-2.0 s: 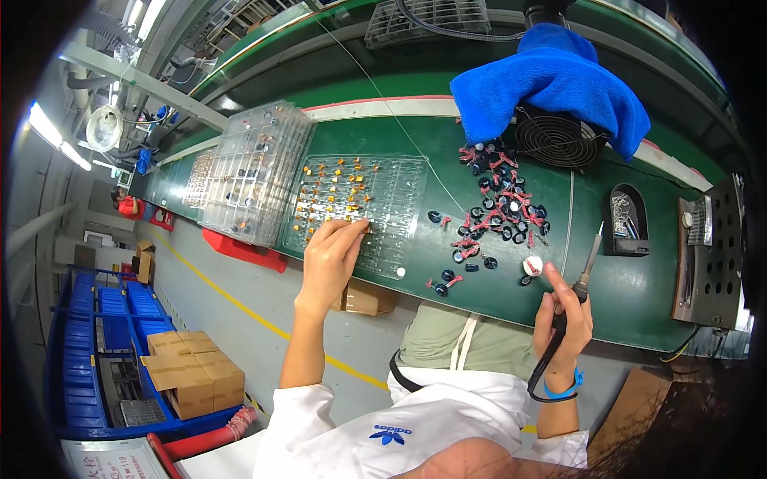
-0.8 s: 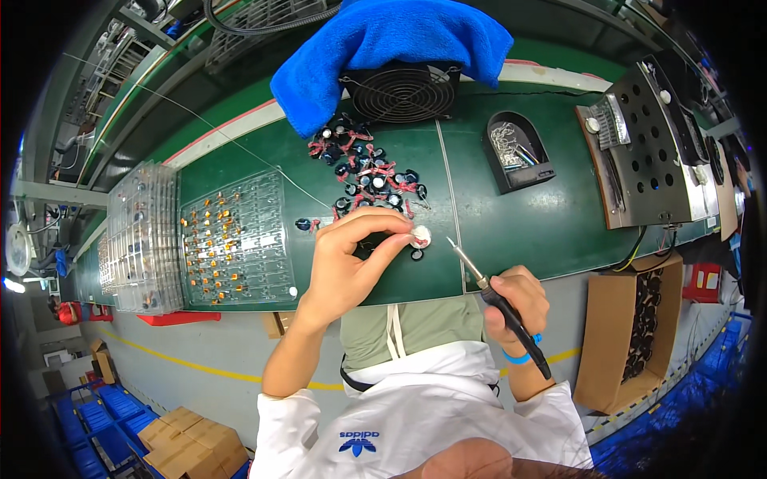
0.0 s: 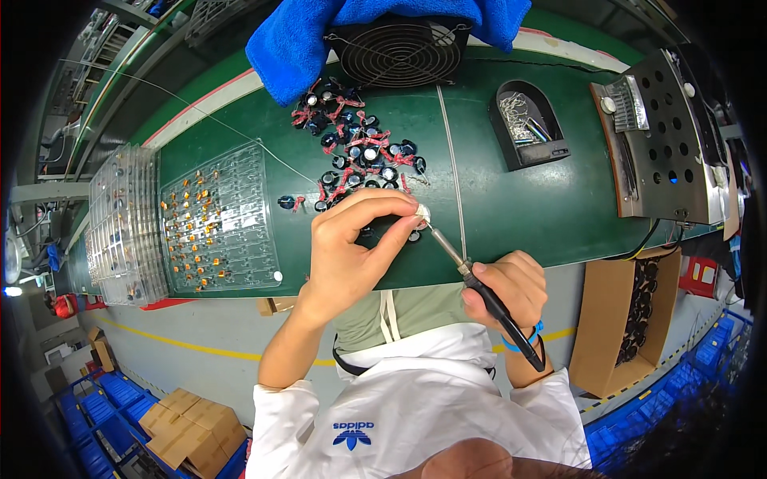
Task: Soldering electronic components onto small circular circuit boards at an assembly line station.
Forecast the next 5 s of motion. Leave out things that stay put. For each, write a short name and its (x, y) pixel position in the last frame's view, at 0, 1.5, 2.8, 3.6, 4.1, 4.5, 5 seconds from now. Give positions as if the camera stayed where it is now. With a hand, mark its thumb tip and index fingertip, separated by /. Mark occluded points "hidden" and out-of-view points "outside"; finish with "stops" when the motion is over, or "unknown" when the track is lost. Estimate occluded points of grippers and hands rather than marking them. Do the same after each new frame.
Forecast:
soldering iron with black handle: (478, 285) (478, 286) (536, 226) (532, 221) (525, 227) (508, 241) (501, 251)
small black round speaker with red wires: (415, 236) (415, 236) (415, 236) (370, 257) hidden hidden hidden
small black round speaker with red wires: (326, 278) (326, 278) (326, 278) (326, 278) (326, 278) (326, 278) (309, 269)
tiny yellow circuit board: (417, 216) (411, 216) (422, 244) hidden hidden hidden hidden
left hand: (406, 222)/(409, 208) (403, 225)/(408, 203) (358, 228)/(357, 209) (347, 256)/(343, 245) (117, 258)/(111, 251) (299, 281)/(285, 268) (302, 273)/(303, 258)
right hand: (459, 290)/(478, 266) (461, 291)/(479, 269) (525, 233)/(539, 196) (513, 222)/(530, 191) (507, 219)/(521, 187) (488, 239)/(504, 201) (469, 246)/(486, 220)

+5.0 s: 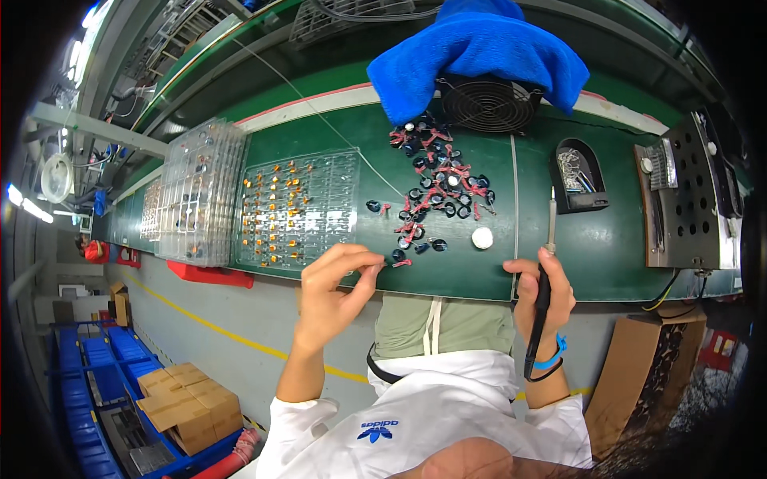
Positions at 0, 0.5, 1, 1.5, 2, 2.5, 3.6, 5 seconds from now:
soldering iron with black handle: (545, 278) (547, 276) (513, 269) (532, 264) (536, 267) (546, 296) (522, 304) (522, 306)
small black round speaker with red wires: (383, 265) (473, 261) (475, 257) stops
tiny yellow circuit board: hidden hidden hidden hidden (295, 202) (442, 224) (476, 235) (477, 236)
left hand: (374, 268)/(379, 254) (462, 253)/(469, 248) (469, 239)/(470, 227) (289, 220)/(291, 205) (292, 213)/(292, 201) (437, 233)/(434, 211) (471, 241)/(479, 219) (470, 243)/(482, 219)
right hand: (519, 271)/(537, 250) (517, 270)/(533, 245) (494, 270)/(493, 262) (506, 264)/(511, 251) (508, 264)/(517, 252) (526, 328)/(544, 275) (506, 304)/(523, 290) (508, 307)/(526, 290)

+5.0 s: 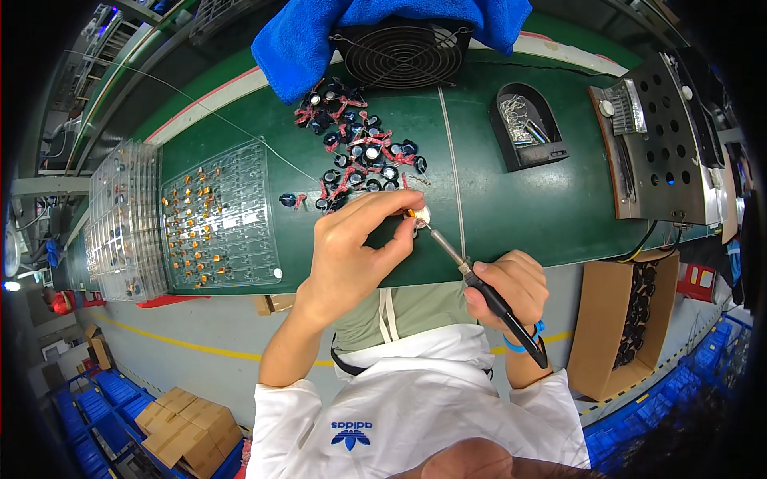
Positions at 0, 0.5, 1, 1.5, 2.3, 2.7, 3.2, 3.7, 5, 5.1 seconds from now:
soldering iron with black handle: (478, 285) (488, 284) (524, 243) (501, 222) (500, 236) (500, 239) (502, 249) (476, 240) (490, 240) (493, 242)
small black round speaker with red wires: (288, 199) (288, 199) (288, 199) (288, 199) (288, 199) (288, 199) (303, 219) (418, 232) stops
tiny yellow circuit board: hidden hidden hidden hidden hidden hidden hidden hidden (223, 204) (259, 202)
left hand: (404, 221)/(413, 193) (410, 220)/(419, 197) (398, 235)/(397, 218) (96, 217)/(90, 215) (113, 221)/(109, 215) (250, 224)/(247, 198) (304, 227)/(302, 212) (404, 208)/(404, 193) (225, 210)/(219, 194) (257, 213)/(250, 192)
right hand: (461, 289)/(480, 266) (472, 293)/(489, 264) (506, 266)/(527, 206) (486, 232)/(498, 190) (479, 240)/(497, 200) (471, 250)/(491, 208) (469, 257)/(489, 215) (447, 237)/(444, 227) (456, 240)/(460, 228) (457, 242)/(463, 226)

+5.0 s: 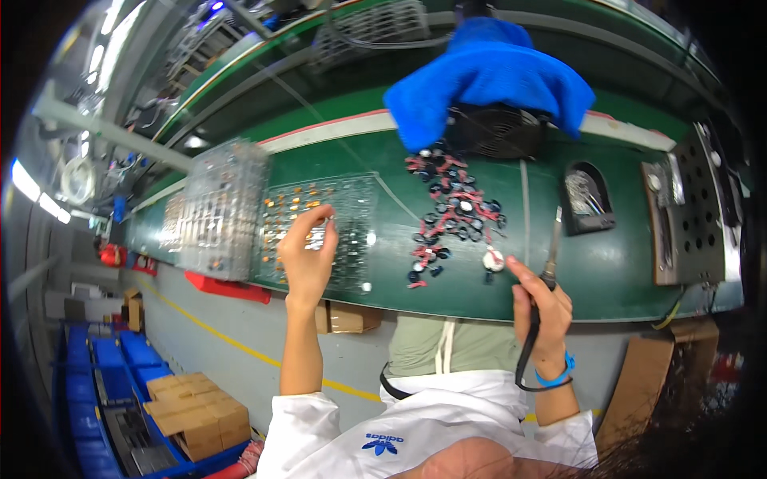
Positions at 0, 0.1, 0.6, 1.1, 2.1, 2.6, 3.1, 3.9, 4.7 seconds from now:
soldering iron with black handle: (545, 287) (547, 288) (542, 322) (530, 320) (535, 323) (530, 322) (528, 322) (578, 310) (559, 290)
tiny yellow circuit board: (330, 218) (366, 224) (489, 248) (492, 251) (492, 251) (495, 252) (495, 253) hidden hidden
left hand: (329, 224)/(328, 209) (361, 232)/(361, 214) (484, 253)/(491, 234) (487, 256)/(494, 230) (487, 258)/(498, 231) (489, 258)/(501, 233) (489, 258)/(502, 234) (500, 271)/(507, 256) (201, 217)/(199, 211)
right hand: (519, 286)/(524, 273) (519, 286)/(527, 271) (528, 333)/(543, 304) (516, 322)/(534, 306) (520, 324)/(538, 307) (518, 326)/(535, 308) (516, 325)/(535, 308) (561, 320)/(578, 285) (540, 293)/(560, 259)

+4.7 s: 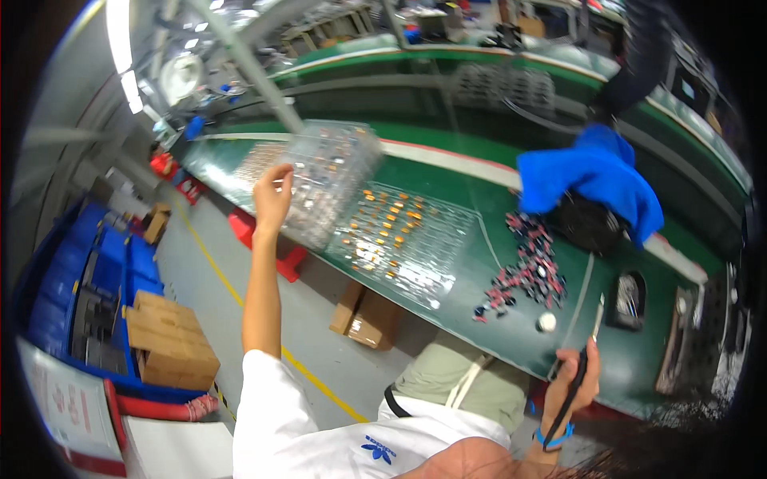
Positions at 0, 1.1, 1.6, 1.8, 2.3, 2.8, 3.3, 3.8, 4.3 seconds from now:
soldering iron with black handle: (584, 363) (571, 358) (577, 350) (563, 346) (574, 347) (575, 349) (572, 378) (558, 383) (555, 381)
small black round speaker with red wires: (479, 311) (518, 345) (539, 323) (536, 321) (545, 323) stops
tiny yellow circuit board: hidden hidden hidden hidden hidden (436, 212) (534, 296) (545, 314) (543, 318)
left hand: (293, 176)/(293, 169) (506, 328)/(516, 326) (534, 313)/(541, 309) (533, 315)/(543, 309) (421, 210)/(432, 199) (429, 216)/(434, 208) (523, 300)/(531, 290) (537, 314)/(545, 308) (535, 314)/(543, 311)
right hand: (569, 360)/(593, 338) (548, 352)/(573, 336) (553, 347)/(568, 330) (545, 345)/(553, 329) (553, 341)/(565, 328) (553, 343)/(567, 329) (547, 382)/(573, 357) (551, 381)/(565, 372) (547, 379)/(562, 370)

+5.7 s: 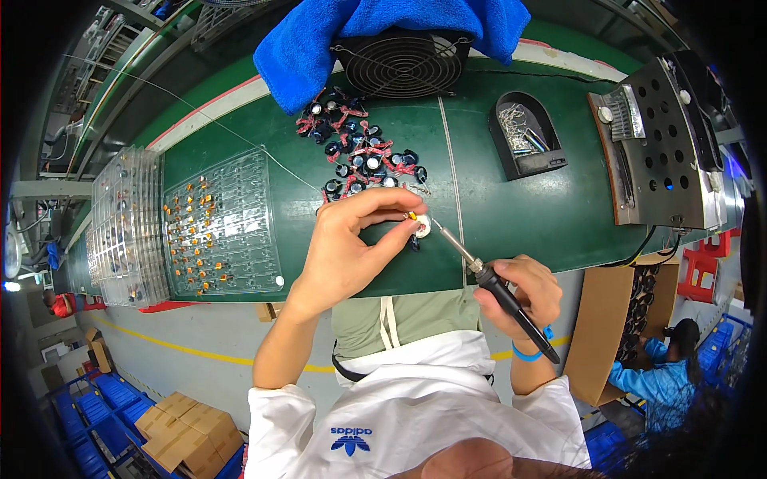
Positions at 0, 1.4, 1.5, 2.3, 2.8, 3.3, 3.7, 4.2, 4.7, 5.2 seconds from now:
soldering iron with black handle: (491, 283) (486, 288) (486, 288) (541, 251) (513, 220) (500, 233) (487, 244) (497, 245) (502, 245) (457, 243)
small black round speaker with red wires: hidden hidden hidden hidden hidden hidden hidden (314, 216) (387, 227) hidden
left hand: (412, 225)/(416, 204) (411, 227)/(418, 203) (411, 228)/(417, 203) (395, 244)/(396, 226) (95, 257)/(89, 253) (159, 249)/(149, 234) (321, 223)/(329, 204) (314, 233)/(308, 223) (397, 230)/(393, 213) (403, 247)/(406, 238)

